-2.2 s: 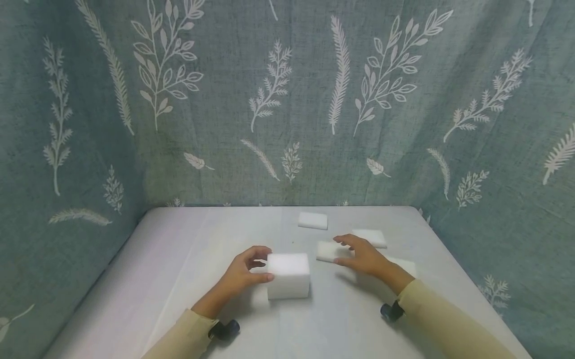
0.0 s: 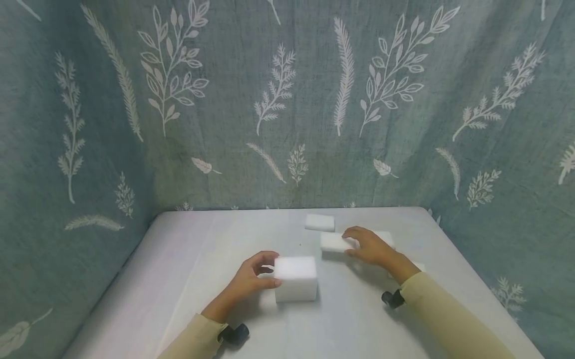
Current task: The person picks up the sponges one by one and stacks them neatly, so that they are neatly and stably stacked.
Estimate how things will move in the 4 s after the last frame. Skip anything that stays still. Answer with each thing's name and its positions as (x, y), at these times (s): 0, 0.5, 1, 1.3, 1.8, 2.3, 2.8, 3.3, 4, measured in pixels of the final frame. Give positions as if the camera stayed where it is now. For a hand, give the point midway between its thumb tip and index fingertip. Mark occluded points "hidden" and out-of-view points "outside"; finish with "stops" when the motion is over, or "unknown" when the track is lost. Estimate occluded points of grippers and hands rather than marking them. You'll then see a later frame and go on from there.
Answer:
white rectangular sponge: (339, 242) (329, 238) (324, 240) (323, 239) (314, 244) (310, 249) (303, 254) (298, 257) (295, 262)
right hand: (336, 243) (327, 239) (323, 242) (322, 242) (314, 247) (310, 251) (303, 255) (298, 259) (295, 264)

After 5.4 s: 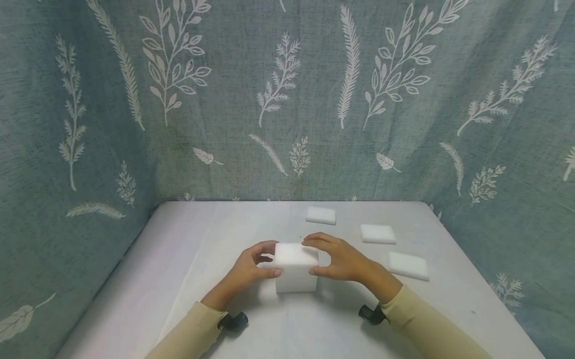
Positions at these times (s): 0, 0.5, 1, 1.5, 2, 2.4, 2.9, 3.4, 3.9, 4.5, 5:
white rectangular sponge: (408, 265) (408, 265) (408, 265) (408, 265) (406, 265) (405, 264) (404, 264) (404, 264) (398, 257) (381, 247) (370, 242)
right hand: (298, 257) (305, 258) (312, 256) (339, 259) (359, 257) (374, 258) (393, 265) (397, 263) (389, 256) (373, 245) (360, 242)

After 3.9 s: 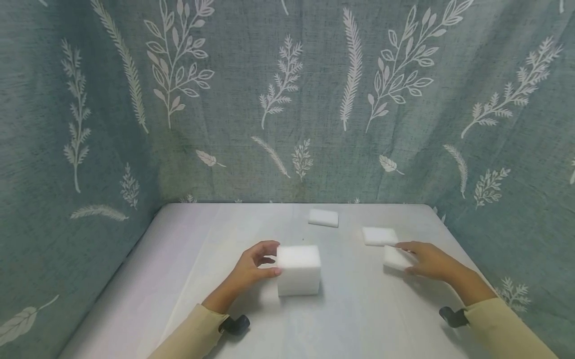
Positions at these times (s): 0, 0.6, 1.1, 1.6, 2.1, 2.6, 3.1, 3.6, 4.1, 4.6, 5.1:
white rectangular sponge: (402, 260) (385, 250) (374, 245) (360, 239) (344, 237) (333, 239) (319, 244) (311, 247) (301, 251) stops
right hand: (392, 259) (376, 248) (363, 245) (350, 240) (336, 240) (324, 243) (310, 248) (301, 250) (292, 252) (290, 255) (290, 257)

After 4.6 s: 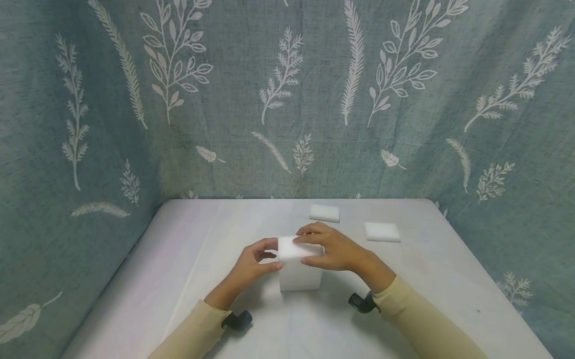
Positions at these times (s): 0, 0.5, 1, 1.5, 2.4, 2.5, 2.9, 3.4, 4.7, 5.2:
right hand: (291, 251) (291, 253) (292, 254) (292, 253) (324, 230) (329, 230) (347, 232) (357, 236) (376, 231) (374, 227)

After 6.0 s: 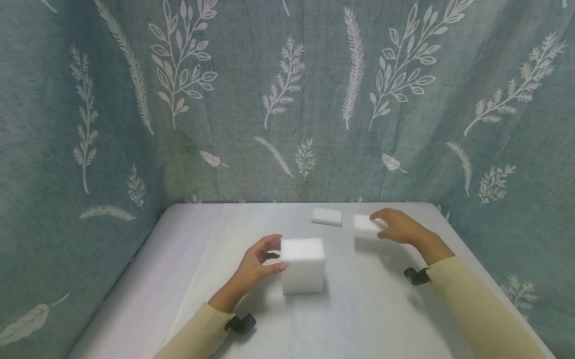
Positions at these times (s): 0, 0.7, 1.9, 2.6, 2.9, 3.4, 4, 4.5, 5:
white rectangular sponge: (370, 224) (358, 219) (330, 224) (312, 232) (307, 236) (303, 242) stops
right hand: (366, 225) (353, 223) (324, 228) (309, 236) (304, 239) (301, 245) stops

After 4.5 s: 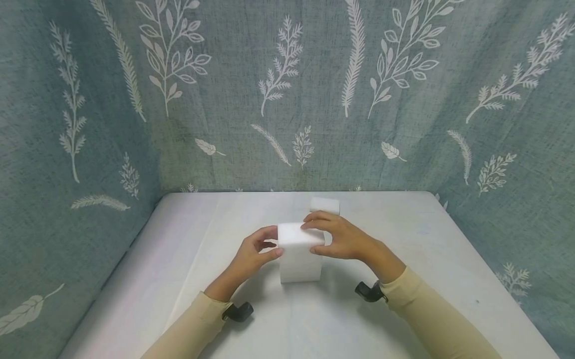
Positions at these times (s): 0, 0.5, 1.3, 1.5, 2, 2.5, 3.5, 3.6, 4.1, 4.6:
right hand: (299, 239) (298, 240) (309, 221) (313, 218) (318, 215) (320, 211) stops

